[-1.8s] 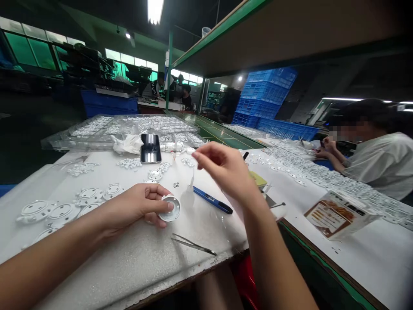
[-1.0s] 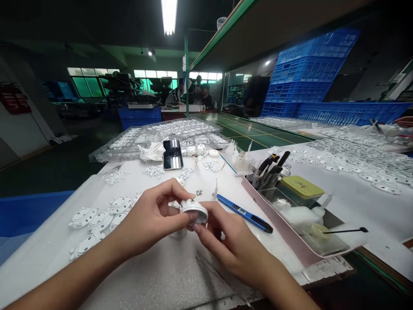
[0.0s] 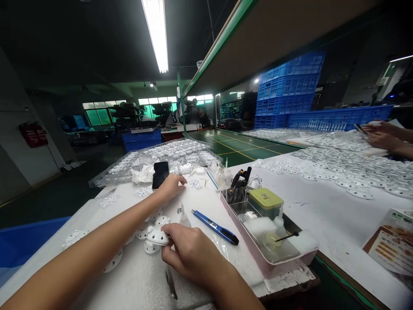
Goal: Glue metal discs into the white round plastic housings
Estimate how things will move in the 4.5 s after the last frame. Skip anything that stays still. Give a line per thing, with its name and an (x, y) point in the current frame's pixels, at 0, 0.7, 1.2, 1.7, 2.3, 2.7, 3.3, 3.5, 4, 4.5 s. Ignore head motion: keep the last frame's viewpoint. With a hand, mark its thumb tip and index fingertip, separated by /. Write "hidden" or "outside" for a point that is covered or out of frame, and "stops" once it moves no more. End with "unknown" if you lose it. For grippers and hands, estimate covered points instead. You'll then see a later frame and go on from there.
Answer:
white round plastic housing: (159, 237) (160, 238) (159, 238) (163, 235) (167, 228) (152, 208) (164, 217) stops
translucent glue squeeze bottle: (184, 219) (184, 219) (184, 219) (184, 219) (184, 219) (184, 219) (196, 204) (205, 197) (204, 228) (196, 227)
left hand: (188, 186)/(187, 184) (187, 188)/(184, 188) (157, 218)/(158, 217) (165, 224)/(165, 229) (165, 240)/(170, 225) (152, 214)/(153, 209) (167, 214)/(164, 206) (169, 217)/(168, 208) (167, 218)/(166, 212) (168, 219)/(161, 218)
right hand: (167, 245)/(162, 239) (169, 244)/(162, 238) (171, 244)/(162, 240) (172, 237)/(162, 232) (179, 230)/(169, 221) (176, 219)/(187, 204) (187, 205)/(194, 200) (199, 202)/(214, 193) (203, 220)/(219, 219) (198, 222)/(210, 222)

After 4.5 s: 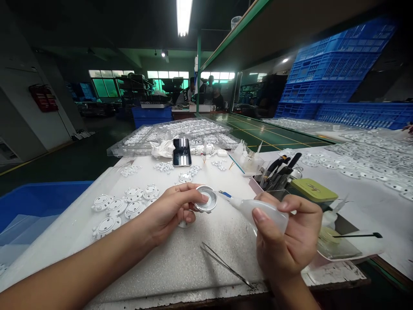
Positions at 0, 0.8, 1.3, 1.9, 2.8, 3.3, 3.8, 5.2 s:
white round plastic housing: (205, 199) (205, 199) (197, 187) (200, 195) (206, 224) (207, 226) (207, 227) (219, 232)
translucent glue squeeze bottle: (263, 214) (260, 213) (261, 188) (225, 212) stops
thin black applicator stick: (358, 235) (358, 235) (358, 235) (358, 235) (269, 253) (258, 245) outside (329, 219)
left hand: (210, 198)/(201, 197) (209, 198)/(204, 194) (202, 186)/(196, 183) (206, 195)/(202, 190) (210, 226)/(210, 222) (212, 226)/(211, 223) (212, 228)/(210, 225) (192, 173)/(192, 171)
right hand: (258, 208)/(279, 210) (256, 208)/(275, 210) (257, 190)/(270, 187) (285, 235)/(317, 235) (292, 269)/(277, 257) (274, 254)/(263, 247) outside (226, 234)/(226, 233)

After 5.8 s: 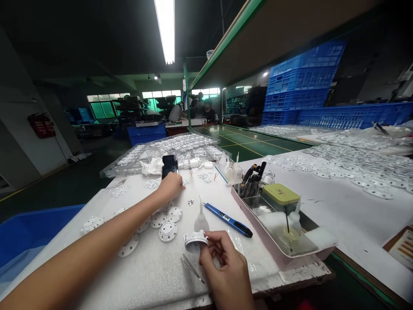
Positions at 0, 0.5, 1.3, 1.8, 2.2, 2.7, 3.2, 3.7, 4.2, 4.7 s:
white round plastic housing: (196, 240) (198, 238) (197, 238) (200, 240) (204, 240) (177, 203) (174, 198) (179, 206) stops
translucent glue squeeze bottle: (201, 222) (201, 222) (201, 222) (201, 222) (201, 222) (201, 222) (208, 191) (203, 209) (202, 209) (201, 219)
left hand: (187, 186)/(185, 182) (188, 199)/(185, 199) (194, 233)/(195, 230) (201, 235)/(199, 235) (202, 252)/(204, 240) (173, 209)/(173, 208) (177, 199)/(173, 191) (180, 207)/(176, 199) (180, 210)/(177, 202) (179, 208)/(175, 199)
right hand: (203, 242)/(202, 240) (204, 240)/(202, 237) (202, 239)/(204, 234) (203, 241)/(208, 244) (207, 239)/(213, 245) (198, 227)/(208, 210) (200, 187)/(214, 177) (205, 202)/(211, 197) (206, 203)/(211, 198) unknown

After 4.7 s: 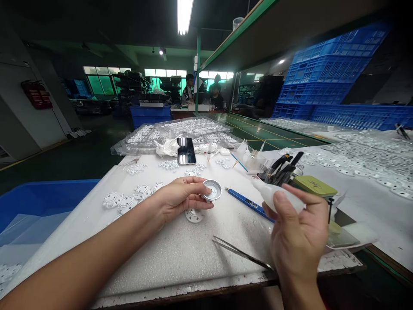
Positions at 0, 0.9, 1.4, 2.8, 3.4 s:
translucent glue squeeze bottle: (250, 207) (240, 220) stops
thin black applicator stick: (330, 209) (349, 206) (371, 201) (397, 220) (352, 210)
left hand: (212, 192)/(206, 182) (220, 188)/(214, 178) (217, 192)/(210, 185) (217, 199)/(213, 187) (215, 199)/(209, 195)

